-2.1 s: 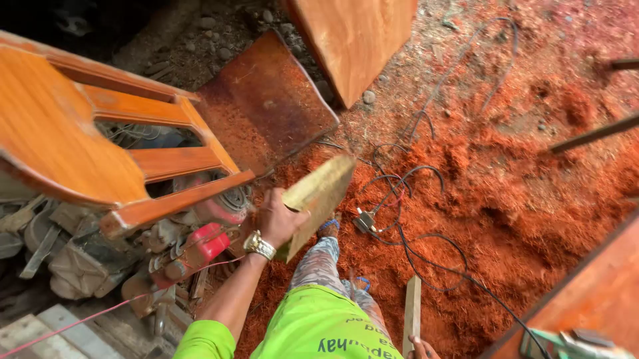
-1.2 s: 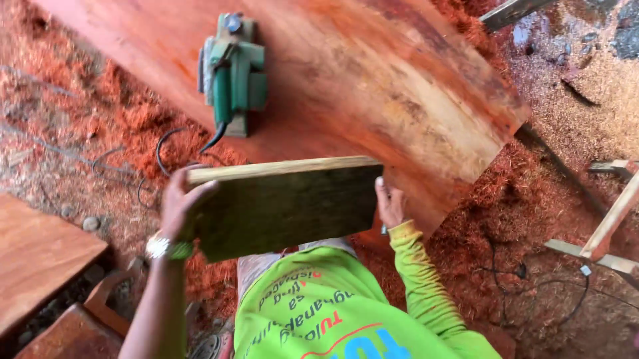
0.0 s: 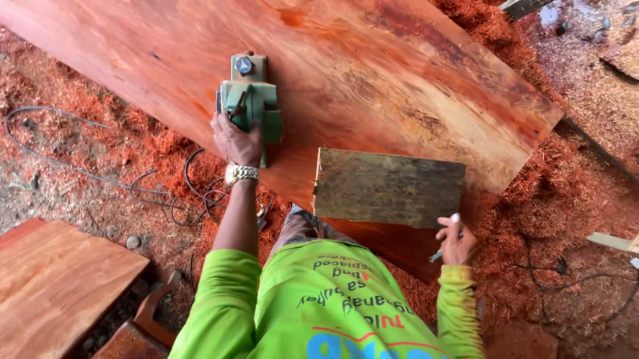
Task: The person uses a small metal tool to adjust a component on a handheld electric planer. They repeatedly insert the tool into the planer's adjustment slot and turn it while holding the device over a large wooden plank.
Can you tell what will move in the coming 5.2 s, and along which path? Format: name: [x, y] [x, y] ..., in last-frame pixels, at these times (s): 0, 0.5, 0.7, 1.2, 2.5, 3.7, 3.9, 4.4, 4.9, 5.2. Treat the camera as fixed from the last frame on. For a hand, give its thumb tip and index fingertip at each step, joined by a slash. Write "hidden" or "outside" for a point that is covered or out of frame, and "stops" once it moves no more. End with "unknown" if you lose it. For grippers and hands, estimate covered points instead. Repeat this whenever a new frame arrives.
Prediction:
green electric hand planer: [250, 110] [284, 144] [340, 191] [360, 201] [404, 203] [399, 204] [397, 204] [400, 208] [414, 214] [411, 209]
small metal T-handle wrench: [441, 251] [414, 280] [418, 282] [440, 285] [414, 194] [411, 195] [413, 193] [408, 186] hidden hidden
left hand: [255, 121]/[230, 111] [258, 160]/[247, 146] [311, 196]/[310, 189] [333, 209]/[335, 207] [391, 190]/[373, 156] [390, 187]/[371, 155] [388, 185]/[370, 155] [393, 187]/[375, 156] [443, 179]/[412, 133] [425, 176]/[412, 143]
right hand: [456, 218]/[440, 222] [432, 248]/[416, 247] [435, 249]/[420, 247] [464, 255]/[435, 257] [414, 196]/[413, 191] [410, 197]/[408, 191] [412, 198]/[409, 192] [399, 181]/[404, 191] [400, 177]/[391, 189] [404, 181]/[402, 191]

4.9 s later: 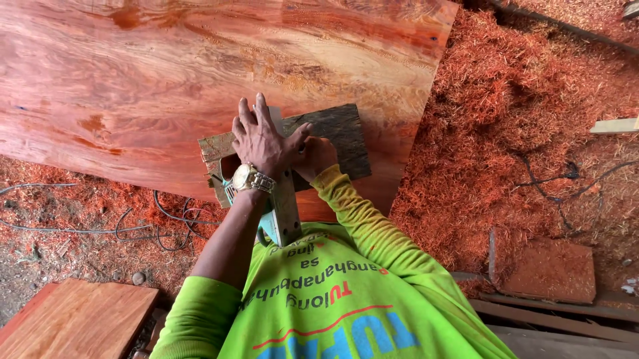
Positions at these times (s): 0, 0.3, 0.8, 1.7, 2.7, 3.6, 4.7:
small metal T-handle wrench: hidden hidden hidden [303, 141] [316, 147] stops
left hand: [311, 127]/[258, 95] [300, 130]/[269, 104] [292, 131]/[272, 116] [290, 151]/[304, 139] [301, 153]/[295, 135] [303, 142]/[296, 136] [299, 146]/[306, 144]
right hand: [299, 140]/[305, 154] [292, 144]/[301, 154] [286, 148]/[299, 155] [317, 149]/[305, 137] [321, 142]/[309, 140] stops

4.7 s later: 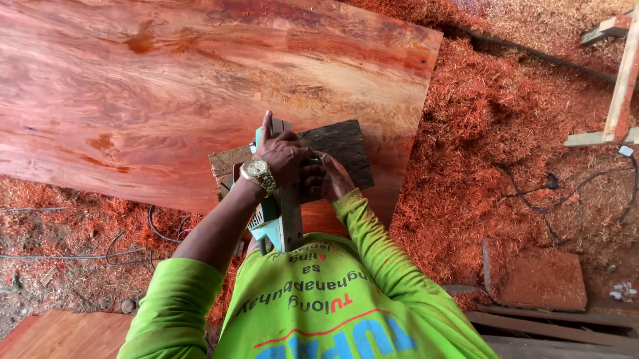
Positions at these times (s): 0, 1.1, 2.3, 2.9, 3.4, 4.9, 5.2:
left hand: [301, 160]/[307, 159] [310, 165]/[308, 155] [306, 165]/[305, 153] [310, 161]/[320, 159] [303, 159]/[304, 154] [278, 172]/[254, 146] [278, 177]/[255, 152]
right hand: [323, 155]/[312, 153] [328, 158]/[312, 156] [328, 155]/[313, 155] [326, 153]/[303, 153] [312, 167]/[312, 160] [311, 169]/[311, 154] [307, 170]/[309, 155]

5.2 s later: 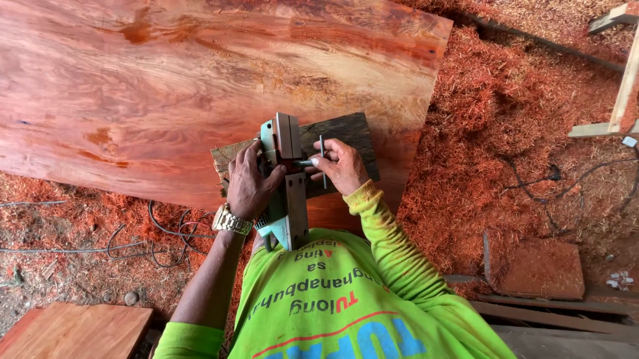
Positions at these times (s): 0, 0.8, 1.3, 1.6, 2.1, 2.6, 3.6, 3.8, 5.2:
small metal T-handle wrench: [315, 163] [311, 160] [313, 154] [319, 148] hidden hidden hidden hidden [304, 133]
left hand: [284, 169]/[259, 142] [284, 169]/[261, 142] [285, 168]/[261, 140] [323, 119]/[274, 89] [323, 126]/[301, 103] [321, 125]/[304, 109] [317, 132]/[299, 103] [314, 125]/[298, 96] [299, 155]/[297, 147]
right hand: [314, 161]/[315, 146] [314, 162]/[309, 155] [311, 159]/[308, 153] [314, 149]/[316, 140] [308, 150]/[316, 144] [301, 147]/[311, 145] [305, 149]/[314, 152] [308, 151]/[306, 147] [316, 134]/[311, 133]

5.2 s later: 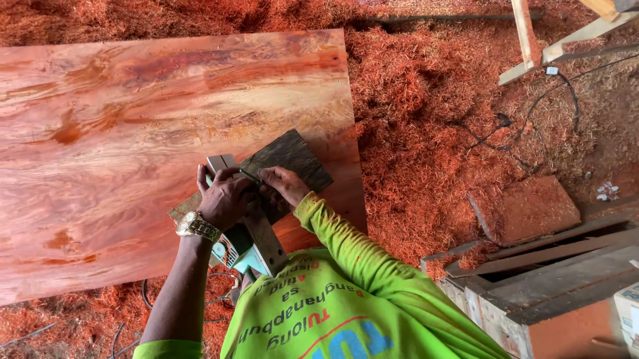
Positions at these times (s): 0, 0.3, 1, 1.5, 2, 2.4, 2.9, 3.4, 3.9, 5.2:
green electric hand planer: [238, 221] [239, 221] [238, 222] [237, 221] [239, 221] [243, 219] [241, 216] [241, 217] [244, 218] [251, 229]
small metal T-handle wrench: [251, 177] [252, 184] [252, 180] [252, 183] [254, 184] [257, 181] [258, 182] [259, 183] [262, 182] [277, 185]
left hand: [252, 198]/[247, 191] [253, 197]/[249, 187] [251, 194]/[245, 188] [251, 192]/[247, 187] [256, 191]/[252, 189] [259, 189]/[253, 182] [253, 195]/[250, 185] [257, 196]/[252, 185] [256, 192]/[251, 184] [261, 186]/[265, 185]
right hand: [261, 174]/[260, 175] [261, 175]/[256, 177] [261, 176]/[258, 178] [261, 171]/[259, 177] [260, 171]/[259, 177] [265, 167]/[262, 174] [266, 171]/[263, 176] [267, 173]/[265, 179] [266, 170]/[264, 175] [277, 171]/[270, 173]

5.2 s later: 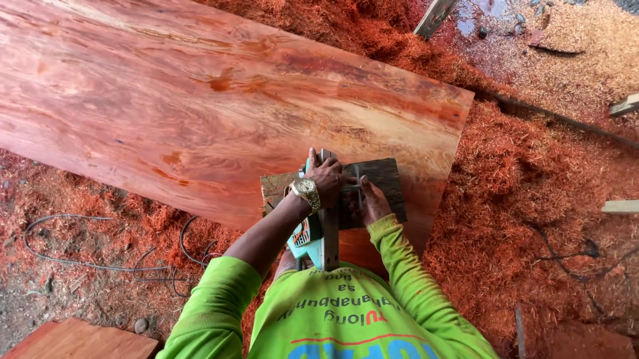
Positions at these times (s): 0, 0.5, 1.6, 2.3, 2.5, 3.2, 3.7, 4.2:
green electric hand planer: [316, 213] [316, 217] [316, 207] [328, 205] [331, 205] [320, 206] [328, 206] [328, 206]
small metal T-handle wrench: [355, 187] [350, 186] [387, 216] [394, 281] [392, 276] [387, 274] [385, 277] [388, 238]
left hand: [342, 181]/[345, 183] [337, 183]/[335, 179] [327, 182]/[320, 182] [315, 183]/[314, 183] [324, 178]/[315, 179] [319, 199]/[317, 191] [363, 190]/[363, 187] [335, 153]/[340, 135]
right hand: [362, 176]/[351, 175] [353, 192]/[350, 184] [393, 215]/[392, 215] [389, 292]/[388, 284] [387, 289]/[387, 279] [384, 283]/[380, 274] [384, 286]/[382, 278] [394, 243]/[389, 238]

